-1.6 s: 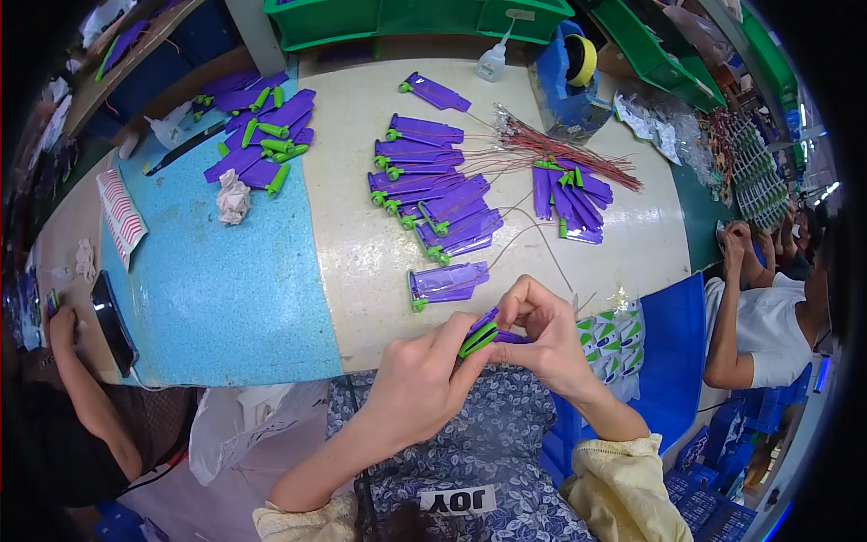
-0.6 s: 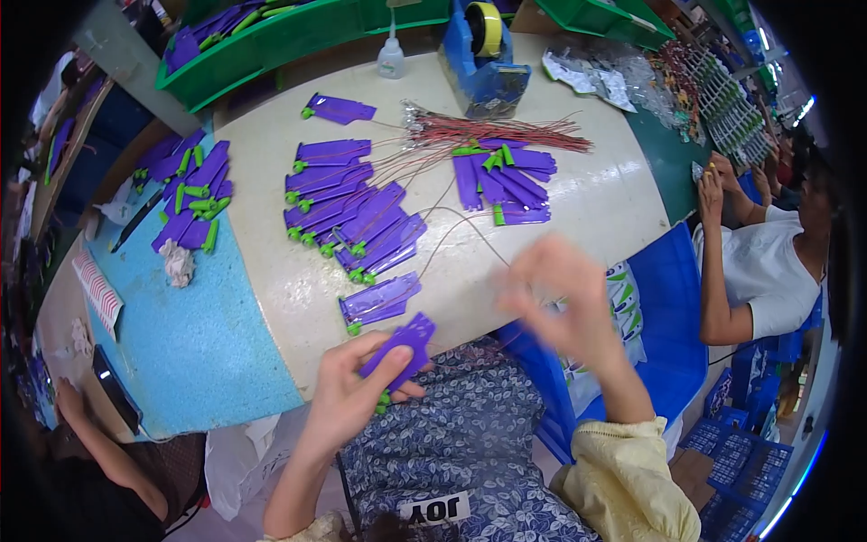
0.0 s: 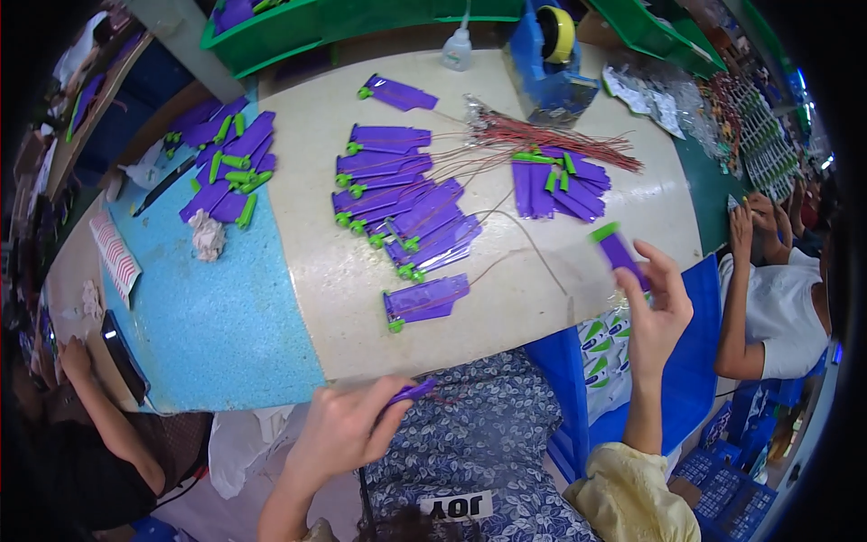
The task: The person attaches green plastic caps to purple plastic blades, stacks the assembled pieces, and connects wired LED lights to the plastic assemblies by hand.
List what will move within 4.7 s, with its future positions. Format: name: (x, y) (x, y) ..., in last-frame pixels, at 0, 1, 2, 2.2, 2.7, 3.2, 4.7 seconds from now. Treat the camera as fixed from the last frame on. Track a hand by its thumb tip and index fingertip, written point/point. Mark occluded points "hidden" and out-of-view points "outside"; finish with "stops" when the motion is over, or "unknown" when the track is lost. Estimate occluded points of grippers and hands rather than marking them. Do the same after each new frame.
stack of purple blades with green caps: (406, 394) (395, 374) (415, 385) (407, 353) (449, 345) (444, 341) (413, 342)
purple blade with wire: (425, 299) (424, 330) (441, 348) (443, 358) hidden hidden hidden
purple blade with green cap: (619, 256) (421, 325) (438, 341) (442, 351) hidden hidden hidden
purple blade with wire: (440, 257) (440, 257) (440, 257) (440, 257) (440, 257) (440, 257) (433, 291)
left hand: (407, 403)/(408, 387) (388, 389)/(384, 377) (395, 403)/(397, 386) (426, 364)/(411, 332) (455, 365)/(450, 333) (459, 335)/(466, 336) (391, 370)/(392, 352)
right hand: (619, 271)/(629, 246) (432, 333)/(428, 308) (437, 352)/(443, 329) (438, 362)/(464, 328) (487, 336)/(492, 314) (554, 292)/(560, 286) (453, 304)/(433, 294)

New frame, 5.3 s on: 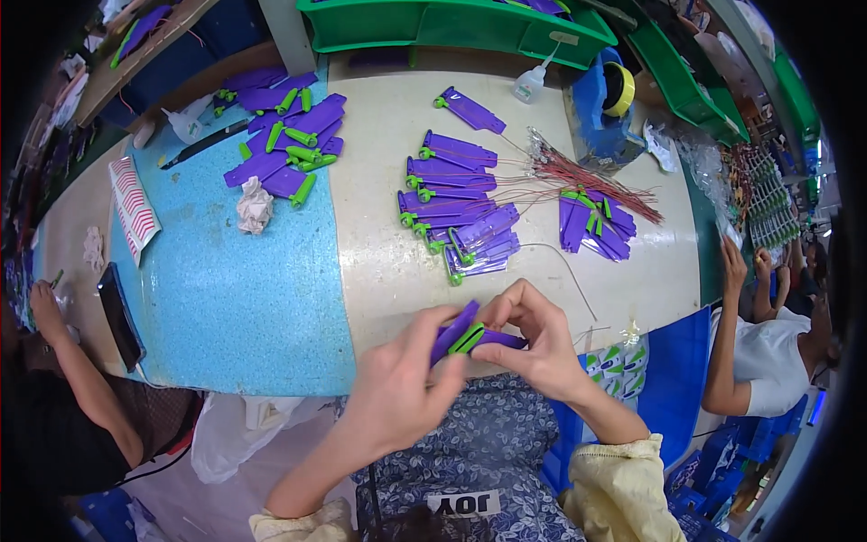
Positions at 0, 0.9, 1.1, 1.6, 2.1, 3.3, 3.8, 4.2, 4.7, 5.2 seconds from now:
stack of purple blades with green caps: (451, 333) (473, 357) (454, 350) (438, 346) (425, 370) (449, 340) (463, 356) (431, 355) (416, 370) (407, 385)
purple blade with wire: (478, 264) (478, 264) (478, 264) (478, 264) (478, 264) (482, 340) hidden hidden hidden hidden
purple blade with green cap: hidden hidden hidden (586, 231) (588, 256) (476, 338) hidden hidden hidden hidden
purple blade with wire: hidden hidden hidden (475, 245) (475, 245) (475, 245) (475, 245) (486, 242) (421, 315) (417, 326)
purple blade with green cap: hidden hidden hidden hidden (566, 222) (566, 222) (566, 222) (566, 222) (564, 237) (411, 322)
left hand: (463, 349)/(453, 318) (496, 344)/(493, 358) (470, 330)/(470, 345) (439, 355)/(433, 343) (422, 380)/(414, 371) (471, 356)/(455, 319) (483, 355)/(478, 353) (448, 355)/(443, 359) (418, 381)/(409, 365) (390, 408)/(388, 390)
right hand: (469, 355)/(491, 323) (560, 330)/(566, 317) (519, 352)/(528, 339) (569, 238)/(582, 229) (582, 268)/(595, 255) (467, 351)/(494, 322) (538, 351)/(544, 324) (498, 262)/(506, 234) (569, 252)/(579, 247) (420, 317)/(409, 303)

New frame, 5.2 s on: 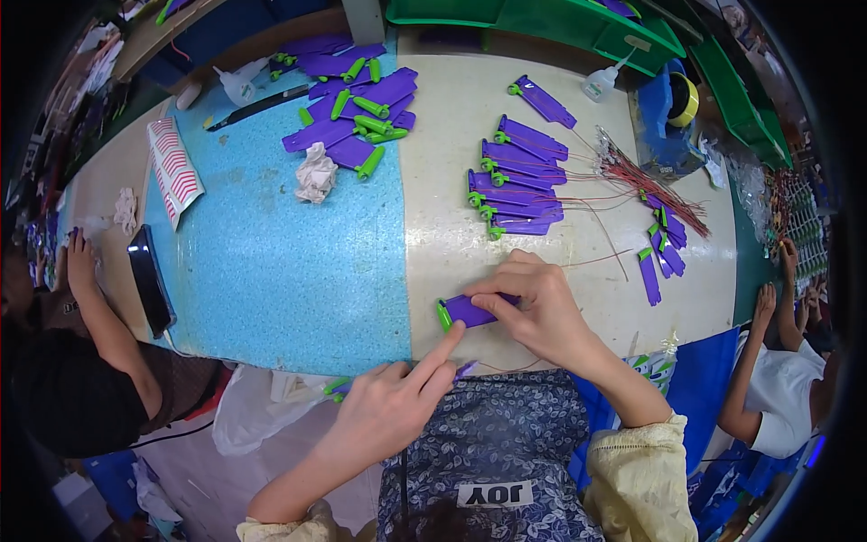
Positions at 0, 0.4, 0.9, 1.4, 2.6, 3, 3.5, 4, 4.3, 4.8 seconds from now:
stack of purple blades with green caps: (458, 371) (427, 334) (515, 327) (518, 336) (503, 345) (488, 315) (529, 309) (527, 314) (534, 326) (502, 312)
purple blade with wire: (477, 312) (502, 322) (547, 322) hidden hidden hidden hidden hidden hidden hidden
purple blade with green cap: (474, 308) (500, 317) (548, 320) hidden hidden hidden hidden hidden hidden hidden
purple blade with wire: hidden hidden (538, 218) (538, 218) (538, 218) (541, 287) (563, 319) (558, 326) hidden hidden
purple blade with green cap: (649, 276) (649, 276) (649, 276) (649, 276) (533, 267) (533, 283) (550, 312) (546, 317) hidden hidden
left hand: (437, 393)/(439, 375) (435, 353)/(425, 328) (537, 334)/(527, 308) (541, 341)/(533, 341) (492, 357)/(489, 342) (481, 329)/(474, 313) (545, 328)/(539, 292) (542, 330)/(537, 295) (544, 345)/(548, 312) (536, 295)/(521, 311)
right hand: (480, 303)/(471, 288) (483, 340)/(505, 307) (534, 338)/(551, 307) (593, 349)/(596, 320) (541, 254)/(533, 243) (526, 302)/(539, 276) (537, 327)/(567, 298) (533, 328)/(550, 299) (562, 328)/(571, 308) (553, 370)/(557, 359)

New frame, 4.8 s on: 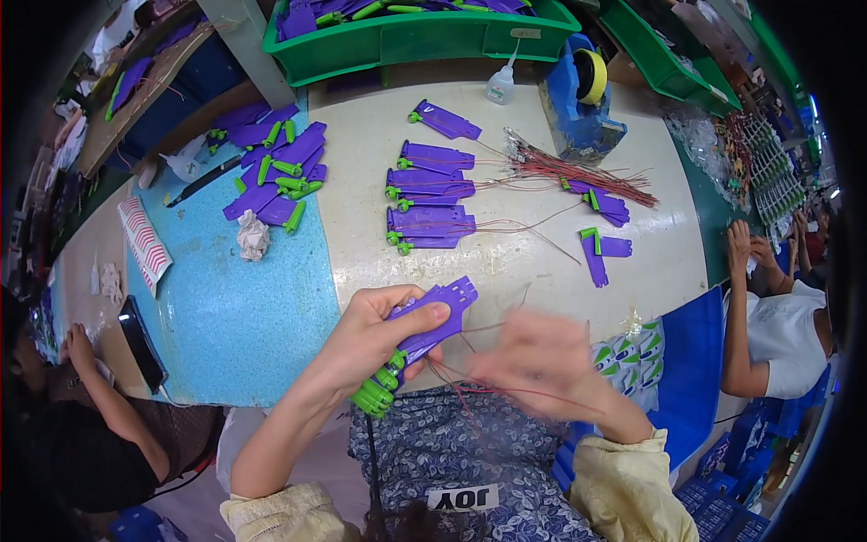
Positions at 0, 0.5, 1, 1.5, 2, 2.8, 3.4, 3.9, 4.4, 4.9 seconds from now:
stack of purple blades with green caps: (420, 331) (390, 334) (398, 364) (374, 315) (416, 311) (425, 354) (389, 360) (383, 339) (419, 305) (420, 329)
purple blade with wire: (433, 230) (433, 230) (433, 230) (432, 273) (430, 316) hidden hidden hidden hidden hidden
purple blade with wire: (431, 218) (431, 218) (431, 218) (431, 218) (431, 218) (431, 218) (431, 218) (441, 287) (436, 303) hidden
purple blade with green cap: (614, 247) (615, 246) (446, 275) (432, 268) (429, 312) hidden hidden hidden hidden hidden
purple blade with green cap: (595, 260) (596, 258) (556, 246) (501, 231) (501, 231) (501, 231) (447, 285) (447, 286) (444, 302) hidden
left hand: (447, 310)/(442, 327) (398, 341)/(386, 332) (414, 373)/(404, 358) (381, 322)/(373, 313) (441, 327)/(424, 292) (449, 350)/(453, 358) (414, 365)/(411, 348) (412, 345)/(416, 323) (439, 317)/(426, 282) (448, 326)/(445, 326)
right hand: (478, 377)/(479, 366) (597, 272)/(609, 255) (460, 258)/(459, 250) (436, 292)/(434, 268) (438, 330)/(447, 308) (508, 334)/(509, 330) (464, 269)/(456, 257) (447, 299)/(448, 275) (453, 312)/(466, 283) (506, 333)/(504, 311)

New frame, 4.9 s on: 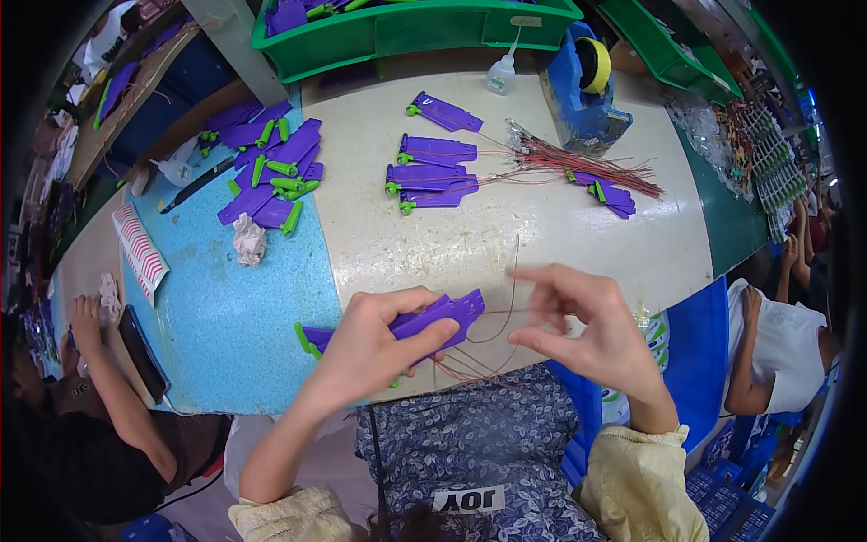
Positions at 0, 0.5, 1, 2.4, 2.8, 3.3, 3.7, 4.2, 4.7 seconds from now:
stack of purple blades with green caps: (427, 328) (406, 242) (380, 330) (453, 329) (433, 319) (399, 320) (386, 316) (382, 349) (430, 313)
purple blade with wire: (433, 198) (446, 203) (460, 253) (473, 320) hidden hidden hidden hidden hidden
purple blade with green cap: (614, 198) (614, 198) (616, 203) (472, 316) hidden hidden hidden hidden hidden
purple blade with wire: (425, 178) (425, 178) (425, 178) (425, 178) (425, 178) (434, 207) (477, 259) (467, 273) (487, 304)
purple blade with green cap: hidden hidden hidden (620, 207) (620, 207) (620, 207) (625, 213) (466, 268) (484, 300)
left hand: (456, 325)/(453, 325) (419, 240)/(404, 218) (429, 338)/(427, 317) (457, 346)/(465, 307) (465, 310)/(462, 322) (433, 317)/(422, 306) (422, 319)/(410, 307) (446, 341)/(442, 327) (472, 317)/(458, 286)
right hand: (517, 331)/(515, 308) (464, 257)/(473, 214) (614, 222)/(621, 210) (490, 319)/(498, 299) (537, 273)/(538, 269) (457, 224)/(462, 193) (633, 226)/(640, 217) (478, 263)/(467, 246) (471, 321)/(502, 283)

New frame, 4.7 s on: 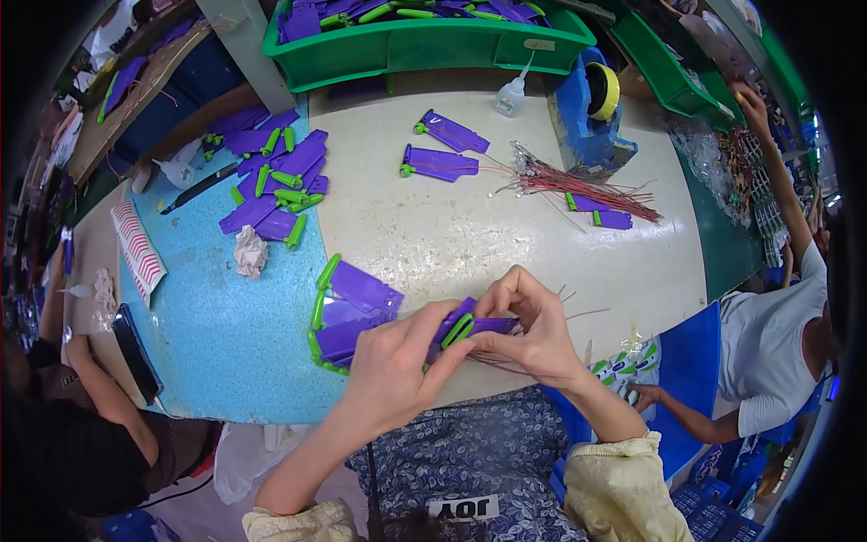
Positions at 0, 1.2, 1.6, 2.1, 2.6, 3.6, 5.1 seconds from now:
stack of purple blades with green caps: (427, 336) (428, 343) (422, 340) (386, 348) (381, 373) (423, 332) (430, 344)
purple blade with wire: (440, 164) (440, 164) (445, 164) (470, 289) (470, 289) (473, 324) hidden
purple blade with green cap: (612, 220) (612, 220) (612, 220) (607, 234) (488, 300) (469, 320) hidden
left hand: (468, 341)/(454, 310) (455, 336)/(446, 347) (457, 341)/(435, 338) (435, 346)/(424, 333) (445, 385)/(441, 370) (463, 334)/(441, 311) (460, 349)/(448, 349)
right hand: (466, 344)/(497, 309) (515, 340)/(518, 329) (453, 186)/(458, 149) (614, 247)/(616, 232) (491, 296)/(482, 282) (461, 333)/(473, 309) (468, 174)/(485, 135)

